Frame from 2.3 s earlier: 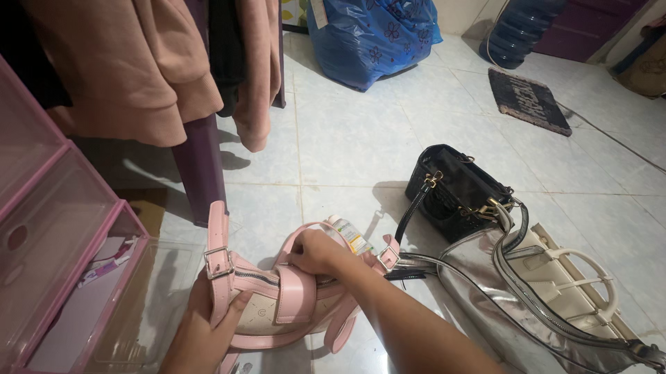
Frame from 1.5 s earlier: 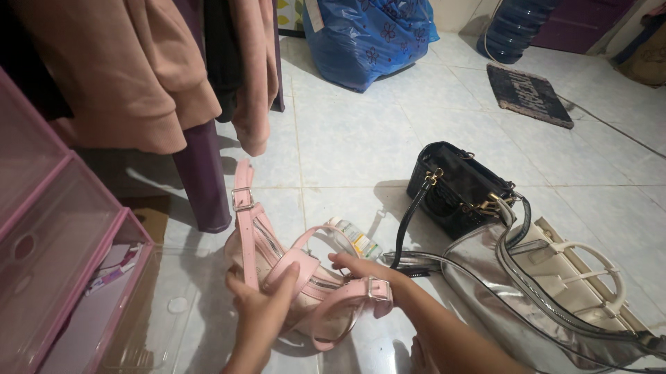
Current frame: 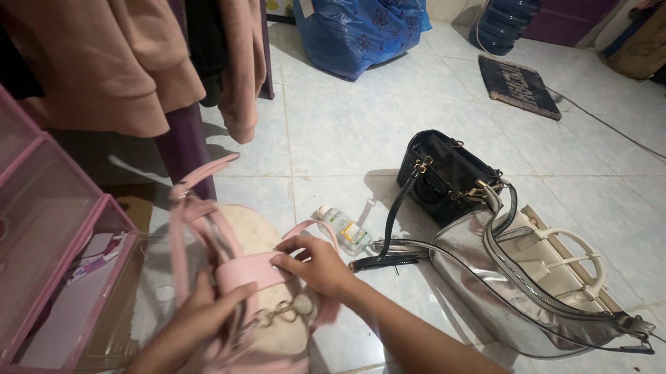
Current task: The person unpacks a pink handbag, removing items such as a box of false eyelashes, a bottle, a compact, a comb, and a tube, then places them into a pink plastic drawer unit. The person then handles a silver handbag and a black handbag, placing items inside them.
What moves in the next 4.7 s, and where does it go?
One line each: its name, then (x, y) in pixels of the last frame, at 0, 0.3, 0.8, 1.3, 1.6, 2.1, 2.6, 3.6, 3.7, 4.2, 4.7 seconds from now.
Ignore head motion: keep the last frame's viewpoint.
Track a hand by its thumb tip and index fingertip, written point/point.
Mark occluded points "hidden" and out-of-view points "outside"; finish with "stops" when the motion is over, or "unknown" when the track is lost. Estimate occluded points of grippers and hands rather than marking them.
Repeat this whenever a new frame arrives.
pink and cream handbag: (250, 286) (240, 289) (240, 284) (242, 281) (232, 281) stops
right hand: (278, 263)/(280, 254) (270, 272)/(271, 266) (272, 265)/(280, 264) (282, 270)/(288, 268) (267, 271)/(276, 260) (265, 267)/(274, 259) (259, 266)/(269, 260) (259, 261)/(270, 268) (261, 263)/(271, 270) (266, 261)/(271, 255) (272, 270)/(269, 260)

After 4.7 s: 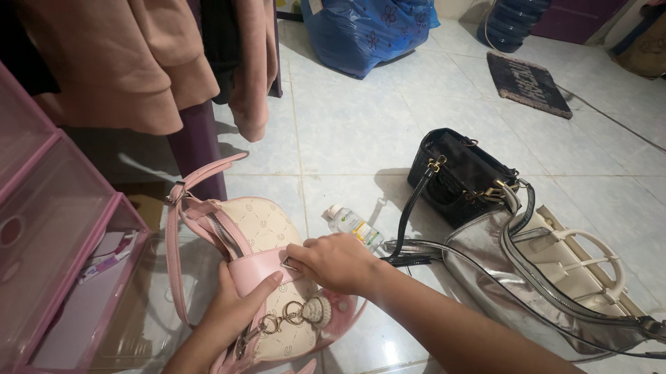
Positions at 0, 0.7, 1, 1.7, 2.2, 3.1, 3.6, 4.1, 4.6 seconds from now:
pink and cream handbag: (255, 276) (257, 276) (259, 276) (289, 266) (290, 262) (292, 266) (296, 265) (287, 262) (293, 267)
left hand: (277, 274)/(243, 256) (276, 272)/(243, 255) (279, 273)/(242, 256) (257, 262)/(257, 246) (275, 275)/(248, 234) (310, 304)/(258, 234) (306, 309)/(262, 245) (300, 296)/(279, 263) (281, 290)/(270, 262)
right hand: (295, 268)/(291, 258) (288, 255)/(292, 261) (296, 255)/(304, 264) (285, 259)/(280, 248) (338, 305)/(322, 302) (330, 294)/(333, 293) (295, 231)/(301, 224) (287, 209)/(303, 196) (318, 265)/(318, 242)

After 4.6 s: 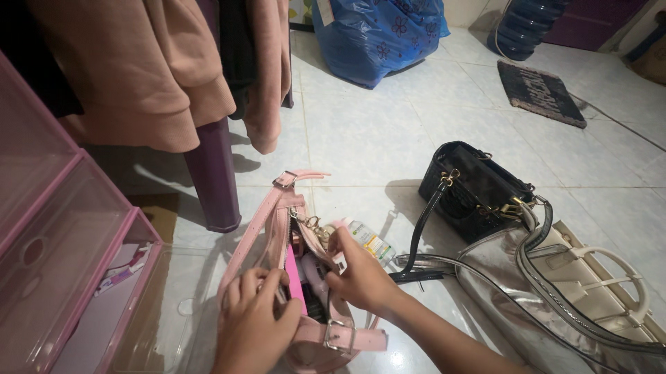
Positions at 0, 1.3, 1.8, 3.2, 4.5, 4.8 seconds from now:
pink and cream handbag: (307, 280) (301, 273) (304, 280) (239, 272) stops
pink false eyelash box: (293, 278) (297, 250) (304, 257) (285, 177) outside outside
clear plastic drawer door: (60, 255) (60, 255) (60, 255) (60, 255) outside outside
left hand: (295, 303)/(284, 275) (295, 304)/(279, 251) (291, 285)/(280, 254) (182, 260)/(193, 237) outside outside
right hand: (331, 279)/(332, 255) (299, 292)/(318, 286) (304, 307)/(313, 276) (338, 162)/(328, 162) outside outside

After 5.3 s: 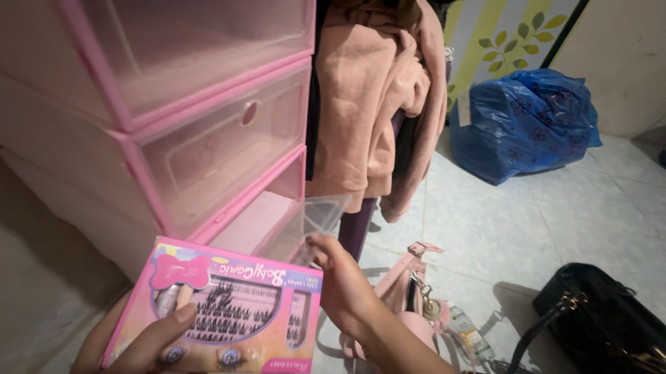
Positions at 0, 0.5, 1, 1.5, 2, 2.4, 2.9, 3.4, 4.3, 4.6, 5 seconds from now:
pink and cream handbag: (406, 317) (406, 317) (406, 317) (406, 317) (406, 317) (427, 346) (427, 349) (434, 348) (421, 344) (420, 347) (439, 351)
pink false eyelash box: (221, 312) (293, 263) (297, 206) (268, 204) stops
small white bottle: hidden hidden hidden hidden hidden hidden hidden (429, 347) (420, 343) (411, 341) (428, 329)
clear plastic drawer door: (315, 226) (302, 281) stops
left hand: (183, 340)/(187, 302) (260, 271)/(262, 257) (273, 235)/(247, 213) (259, 230)/(243, 212) (328, 275)/(324, 259) (405, 352)/(408, 338) (405, 353)/(406, 330) (402, 347)/(403, 314) (381, 360)/(393, 331) (387, 358)/(393, 329) (397, 347)/(385, 316)
right hand: (315, 237)/(302, 243) (379, 238)/(351, 250) (336, 204)/(332, 212) (294, 218)/(293, 193) (415, 244)/(400, 227) (449, 319)/(442, 308) (423, 339)/(434, 323) (437, 321)/(429, 309) (413, 365)/(437, 360) (410, 368)/(427, 360) (441, 333)/(424, 343)

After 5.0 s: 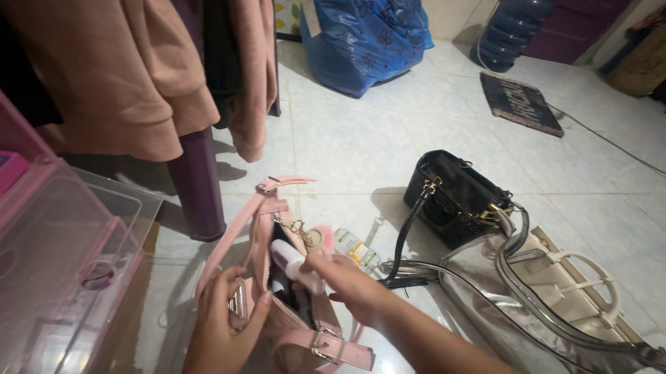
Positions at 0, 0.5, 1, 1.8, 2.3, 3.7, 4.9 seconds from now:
pink and cream handbag: (289, 291) (277, 307) (263, 279) (263, 279) (292, 276) (301, 278) (285, 288)
small white bottle: (293, 264) (271, 225) outside outside stops
clear micellar water bottle: (357, 249) (357, 249) (357, 249) (357, 249) (357, 249) (354, 245) (216, 240)
left hand: (264, 298)/(242, 271) (252, 325)/(232, 278) (12, 349)/(13, 288) (20, 340)/(3, 293) (291, 297)/(297, 281) (294, 310)/(272, 262) (220, 271)/(204, 225)
right hand: (308, 262)/(297, 278) (294, 244)/(296, 256) (29, 249)/(43, 254) (55, 261)/(31, 220) (324, 267)/(318, 265) (359, 253)/(362, 229) (254, 240)/(252, 159)

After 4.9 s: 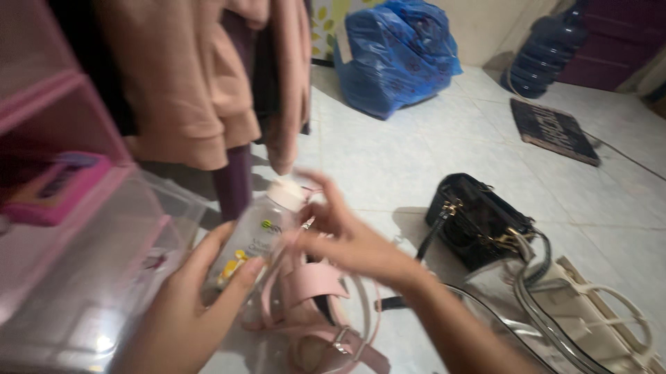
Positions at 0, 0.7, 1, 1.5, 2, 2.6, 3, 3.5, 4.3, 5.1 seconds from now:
pink and cream handbag: (315, 296) (315, 296) (315, 296) (315, 292) (314, 285) (313, 294) (313, 291) (302, 290) (307, 295) (315, 296)
clear micellar water bottle: (253, 241) outside outside hidden hidden hidden hidden hidden hidden hidden
round peach compact: hidden hidden hidden hidden hidden hidden hidden hidden (312, 282) (349, 238)
left hand: (254, 267)/(244, 228) (92, 302)/(118, 268) (134, 292)/(153, 272) (318, 303)/(310, 269) (290, 288)/(287, 259) (305, 290)/(270, 261) (294, 291)/(277, 269) (279, 297)/(275, 278) (286, 294)/(270, 275) (288, 308)/(278, 278)
right hand: (285, 240)/(288, 175) (9, 244)/(51, 206) (161, 230)/(151, 212) (332, 271)/(338, 270) (322, 295)/(315, 286) (322, 326)/(312, 284) (335, 304)/(324, 272) (313, 269)/(295, 260) (318, 283)/(329, 274) (372, 227)/(349, 251)

